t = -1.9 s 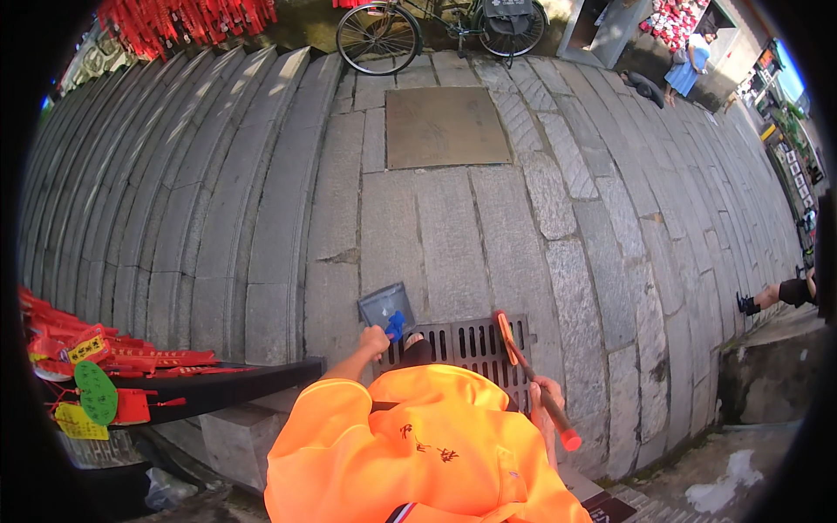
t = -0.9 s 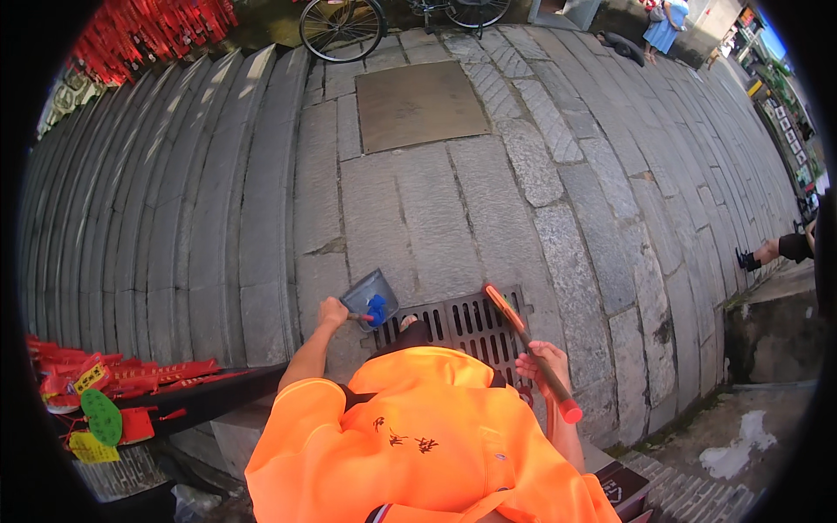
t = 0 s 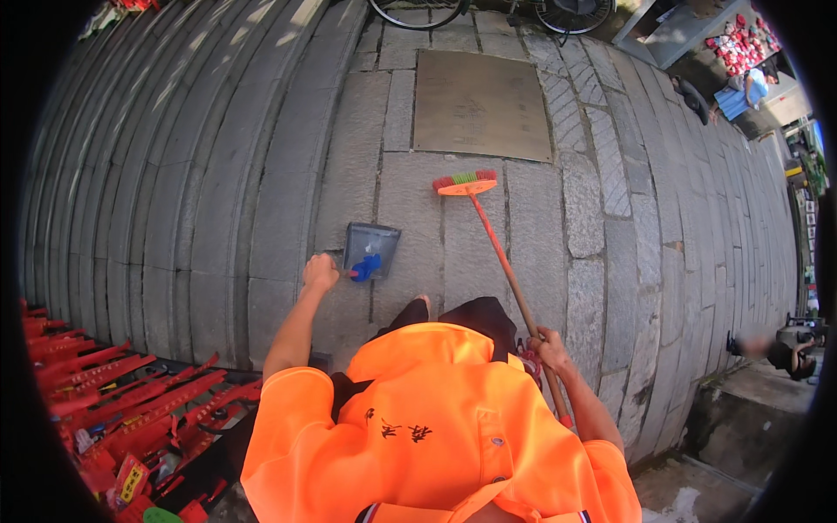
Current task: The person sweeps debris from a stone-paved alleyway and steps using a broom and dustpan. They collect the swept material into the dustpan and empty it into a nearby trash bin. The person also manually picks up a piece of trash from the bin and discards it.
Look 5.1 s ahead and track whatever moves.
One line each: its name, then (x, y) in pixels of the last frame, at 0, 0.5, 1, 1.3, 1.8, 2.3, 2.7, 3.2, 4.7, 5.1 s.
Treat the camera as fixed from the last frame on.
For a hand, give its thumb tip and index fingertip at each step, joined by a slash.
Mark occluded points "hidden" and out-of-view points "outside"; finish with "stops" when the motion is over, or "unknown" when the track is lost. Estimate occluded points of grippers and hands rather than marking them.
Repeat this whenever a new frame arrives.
orange broom with long wooden handle: (506, 268) (459, 150) (474, 121) (468, 155) (457, 135) (465, 127) (453, 157) (497, 140) (420, 156) (491, 149)
grey dustpan with blue joint and long handle: (369, 255) (365, 201) (367, 181) (366, 181) (362, 175) (360, 178) (357, 180) (366, 161) (374, 108) (377, 104)
left hand: (331, 271)/(332, 267) (326, 213)/(329, 211) (333, 202)/(333, 201) (332, 203)/(331, 202) (335, 198)/(334, 197) (331, 207)/(331, 207) (333, 212)/(332, 212) (334, 170)/(334, 171) (358, 109)/(360, 108) (357, 107)/(359, 107)
right hand: (531, 342)/(532, 329) (496, 188)/(487, 171) (530, 153)/(513, 138) (526, 174)/(506, 163) (515, 164)/(497, 148) (532, 148)/(512, 138) (511, 174)/(492, 161) (546, 185)/(537, 171) (444, 207)/(451, 197) (490, 188)/(505, 185)

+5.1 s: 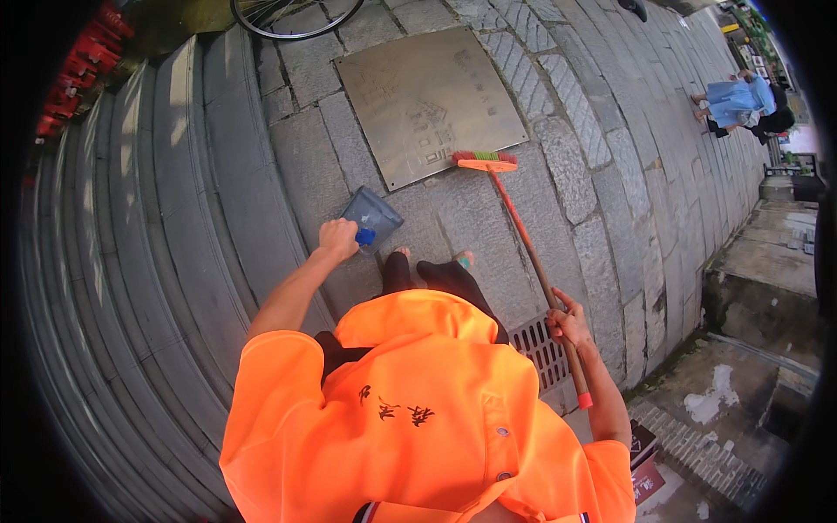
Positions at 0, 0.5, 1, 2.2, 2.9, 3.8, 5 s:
orange broom with long wooden handle: (530, 251) (547, 226) (487, 283) (536, 252) (487, 278) (610, 218) (584, 209)
grey dustpan with blue joint and long handle: (369, 222) (387, 202) (388, 196) (379, 205) (366, 212) (487, 173) (511, 142)
left hand: (349, 240)/(349, 235) (363, 209)/(363, 202) (368, 196)/(369, 191) (344, 212)/(343, 204) (335, 217)/(336, 213) (458, 172)/(453, 165) (497, 159)/(495, 157)
right hand: (552, 314)/(554, 290) (548, 265)/(553, 246) (534, 348)/(526, 321) (550, 306)/(552, 281) (527, 343)/(521, 316) (608, 255)/(611, 241) (610, 262)/(602, 245)

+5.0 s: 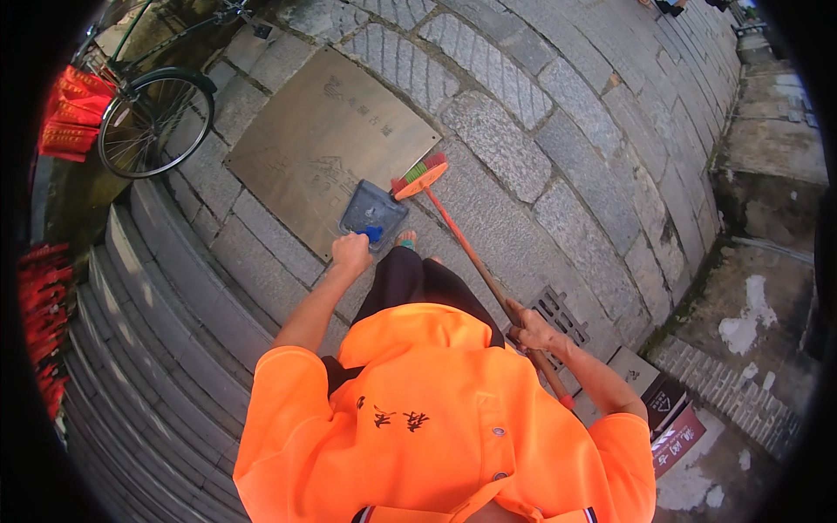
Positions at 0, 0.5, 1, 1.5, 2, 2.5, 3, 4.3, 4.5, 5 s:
orange broom with long wooden handle: (479, 265) (531, 247) (461, 311) (523, 254) (468, 291) (449, 274) (479, 284) (503, 284) (508, 259) (468, 99)
grey dustpan with blue joint and long handle: (371, 220) (369, 226) (353, 237) (355, 245) (354, 253) (347, 262) (344, 267) (354, 266) (357, 244) (352, 180)
left hand: (361, 253)/(360, 248) (335, 268)/(334, 262) (336, 281)/(333, 274) (336, 273)/(330, 272) (323, 286)/(322, 281) (327, 298)/(326, 294) (332, 298)/(325, 297) (309, 296)/(309, 293) (311, 282)/(313, 280) (317, 232)/(318, 231)
right hand: (519, 329)/(514, 298) (553, 308)/(552, 278) (524, 367)/(512, 340) (538, 312)/(539, 280) (527, 345)/(514, 316) (498, 318)/(485, 290) (540, 346)/(532, 316) (533, 347)/(528, 339) (542, 341)/(539, 328) (521, 152)/(514, 130)

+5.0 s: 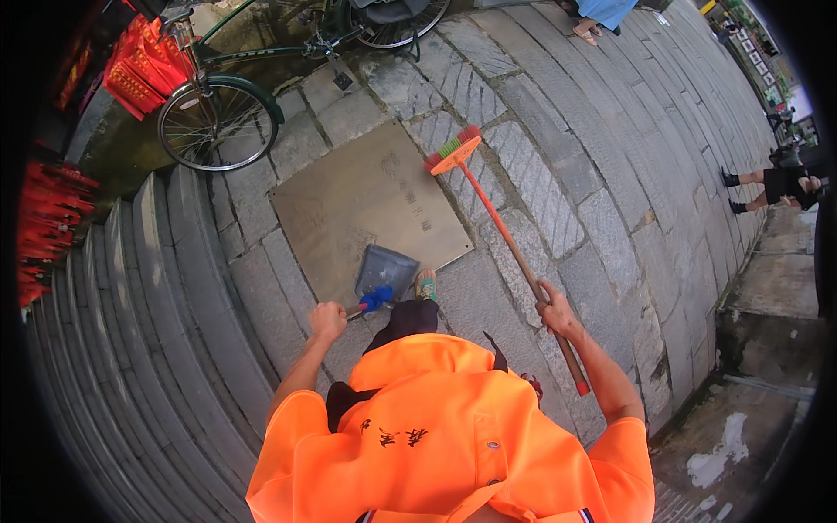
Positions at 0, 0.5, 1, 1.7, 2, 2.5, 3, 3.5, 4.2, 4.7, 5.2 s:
orange broom with long wooden handle: (510, 243) (482, 143) (555, 206) (566, 177) (591, 252) (605, 276) (613, 335) (613, 328) (635, 334) (634, 342) (642, 322)
grey dustpan with blue joint and long handle: (385, 280) (387, 242) (438, 251) (505, 276) (508, 286) (509, 308) (506, 326) (514, 329) (512, 333) (506, 338) (505, 354)
left hand: (341, 315)/(341, 314) (355, 309)/(354, 309) (408, 317)/(408, 316) (491, 320)/(487, 323) (510, 317)/(507, 317) (501, 335)/(498, 331) (500, 342)/(497, 336) (499, 358)/(497, 352) (480, 365)/(477, 362) (482, 358)/(478, 363) (494, 389)/(489, 394)
right hand: (540, 306)/(540, 282) (509, 168)/(500, 153) (607, 235)/(589, 218) (606, 203)/(590, 188) (642, 269)/(623, 258) (647, 311)/(637, 292) (657, 357)/(645, 341) (648, 357)/(639, 339) (652, 352)/(641, 341) (649, 338)/(655, 340) (641, 331)/(644, 333)

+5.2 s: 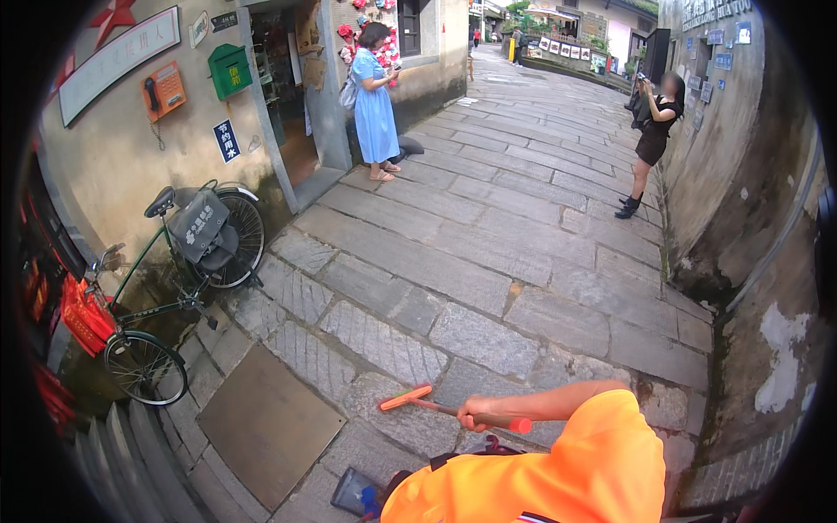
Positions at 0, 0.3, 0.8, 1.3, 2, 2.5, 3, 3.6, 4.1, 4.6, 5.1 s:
orange broom with long wooden handle: (447, 411) (452, 419) (445, 425) (390, 468) outside outside (156, 494) (173, 512) (140, 476) (133, 469) outside
grey dustpan with blue joint and long handle: (358, 494) (360, 501) outside outside outside outside outside outside outside outside outside
right hand: (457, 419)/(460, 419) (452, 425)/(457, 428) (446, 425)/(451, 428) (394, 463)/(395, 472) outside (224, 512)/(230, 517) (160, 487)/(164, 490) (176, 498)/(180, 499) (141, 458)/(145, 460) (142, 471)/(140, 469) outside

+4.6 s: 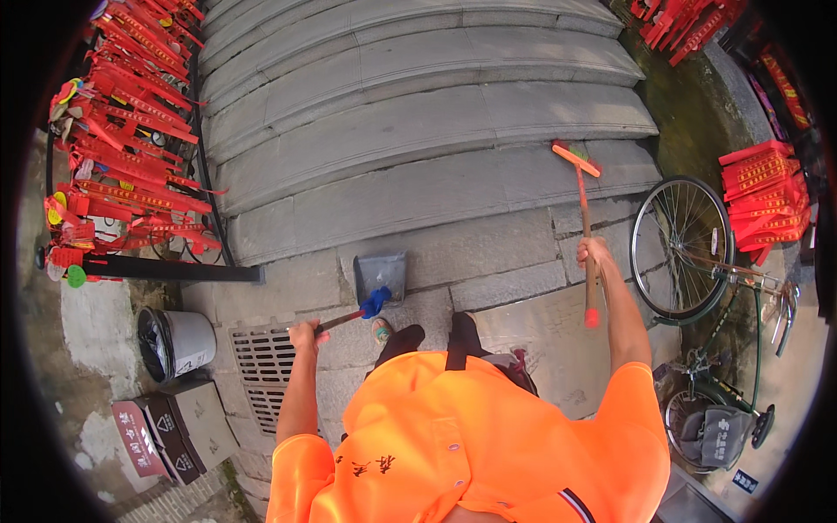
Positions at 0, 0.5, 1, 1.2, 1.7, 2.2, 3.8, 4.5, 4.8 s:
orange broom with long wooden handle: (586, 224) (405, 278) (284, 275) (263, 264) (373, 252) (454, 260) (357, 330) (359, 346) (330, 332)
grey dustpan with blue joint and long handle: (379, 284) (318, 293) (274, 304) (270, 311) (293, 311) (324, 286) (306, 283) (313, 289) (304, 297)
left hand: (314, 321)/(317, 321) (279, 331)/(283, 331) (266, 352)/(269, 349) (260, 360)/(265, 358) (271, 354)/(275, 353) (285, 325)/(289, 326) (292, 296)/(297, 295) (298, 304)/(303, 302) (288, 320)/(292, 318)
right hand: (577, 245)/(581, 248) (420, 322)/(421, 321) (314, 307)/(318, 302) (279, 278)/(282, 271) (400, 292)/(403, 262) (473, 328)/(485, 291) (385, 391)/(393, 353) (384, 407)/(391, 373) (369, 395)/(366, 360)

